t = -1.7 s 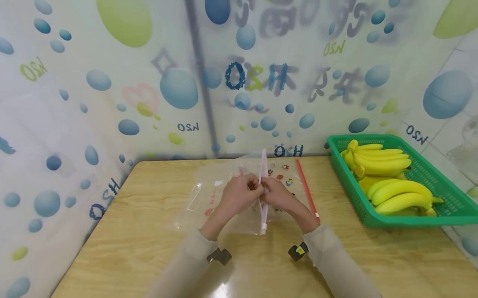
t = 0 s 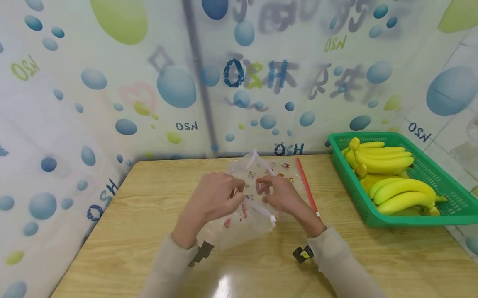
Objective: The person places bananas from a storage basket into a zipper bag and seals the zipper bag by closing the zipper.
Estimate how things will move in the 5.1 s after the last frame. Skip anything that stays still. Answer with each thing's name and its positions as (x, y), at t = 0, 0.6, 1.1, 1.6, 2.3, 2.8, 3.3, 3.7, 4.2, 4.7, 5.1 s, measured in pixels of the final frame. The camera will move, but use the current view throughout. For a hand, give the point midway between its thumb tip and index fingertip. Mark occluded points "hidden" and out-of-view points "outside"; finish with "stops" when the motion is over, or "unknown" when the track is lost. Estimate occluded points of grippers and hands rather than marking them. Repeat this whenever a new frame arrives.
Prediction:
clear zipper bag with pink zipper: (239, 204) (238, 207) (241, 204) (235, 218) (232, 208) (234, 209) (233, 212) stops
yellow banana bunch: (381, 157) (381, 157) (381, 157) (381, 157) (381, 157) (366, 159) (363, 149) (360, 141) (334, 140) (289, 177) (277, 192)
left hand: (234, 194) (234, 184) (225, 184) (234, 182) (232, 176) stops
right hand: (255, 191) (251, 194) (257, 194) (255, 190) (298, 150) (347, 137) unknown

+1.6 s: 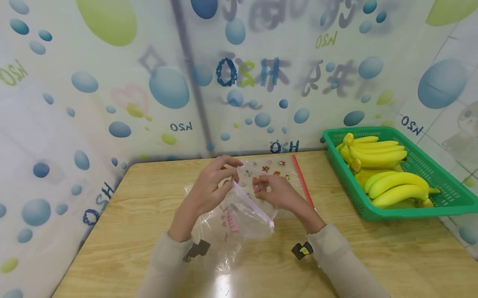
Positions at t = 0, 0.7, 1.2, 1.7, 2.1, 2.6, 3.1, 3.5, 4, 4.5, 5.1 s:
clear zipper bag with pink zipper: (230, 217) (227, 207) (229, 208) (228, 211) (227, 211) (227, 209) (226, 210) (226, 211) (224, 212) (221, 212) (216, 212)
yellow banana bunch: (375, 153) (375, 153) (359, 154) (356, 144) (353, 135) (326, 135) (283, 172) (271, 187) (253, 199) (235, 214) (221, 219)
left hand: (228, 182) (226, 175) (228, 176) (227, 177) (227, 178) (226, 176) (226, 175) (227, 175) (227, 175) (226, 174) (223, 173)
right hand: (250, 189) (292, 148) (341, 133) unknown

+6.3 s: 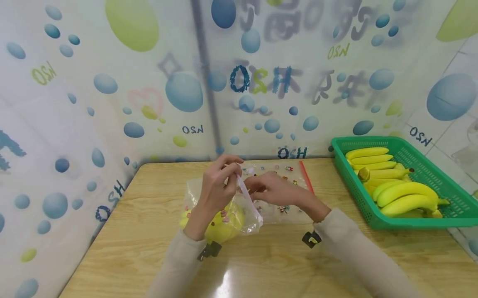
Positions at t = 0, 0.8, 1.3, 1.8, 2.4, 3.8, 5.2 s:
yellow banana bunch: (382, 177) (382, 177) (382, 178) (372, 162) (358, 152) (265, 191) (239, 197)
right hand: (242, 196) (352, 171) (360, 174) (371, 151) (361, 125) (274, 180) (247, 198)

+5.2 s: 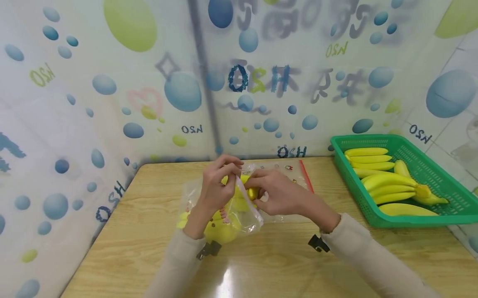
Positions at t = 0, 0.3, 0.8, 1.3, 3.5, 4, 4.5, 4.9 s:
yellow banana bunch: (236, 196) (230, 199) (213, 205) (208, 209) stops
right hand: (245, 197) (241, 195) (239, 199) (233, 192) unknown

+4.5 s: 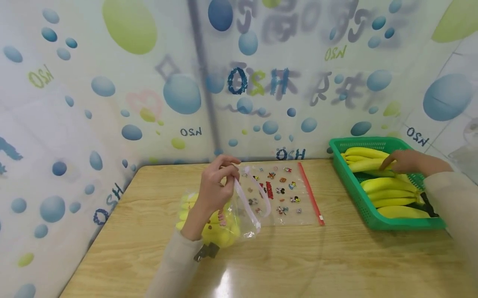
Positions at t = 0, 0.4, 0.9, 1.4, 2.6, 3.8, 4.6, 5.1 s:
single yellow banana: (370, 166) (374, 167) (376, 152) (336, 142) (250, 195) (229, 212) hidden hidden
right hand: (386, 168) (386, 156) (393, 135) (354, 125) (255, 181) (230, 191) (230, 196) (229, 195)

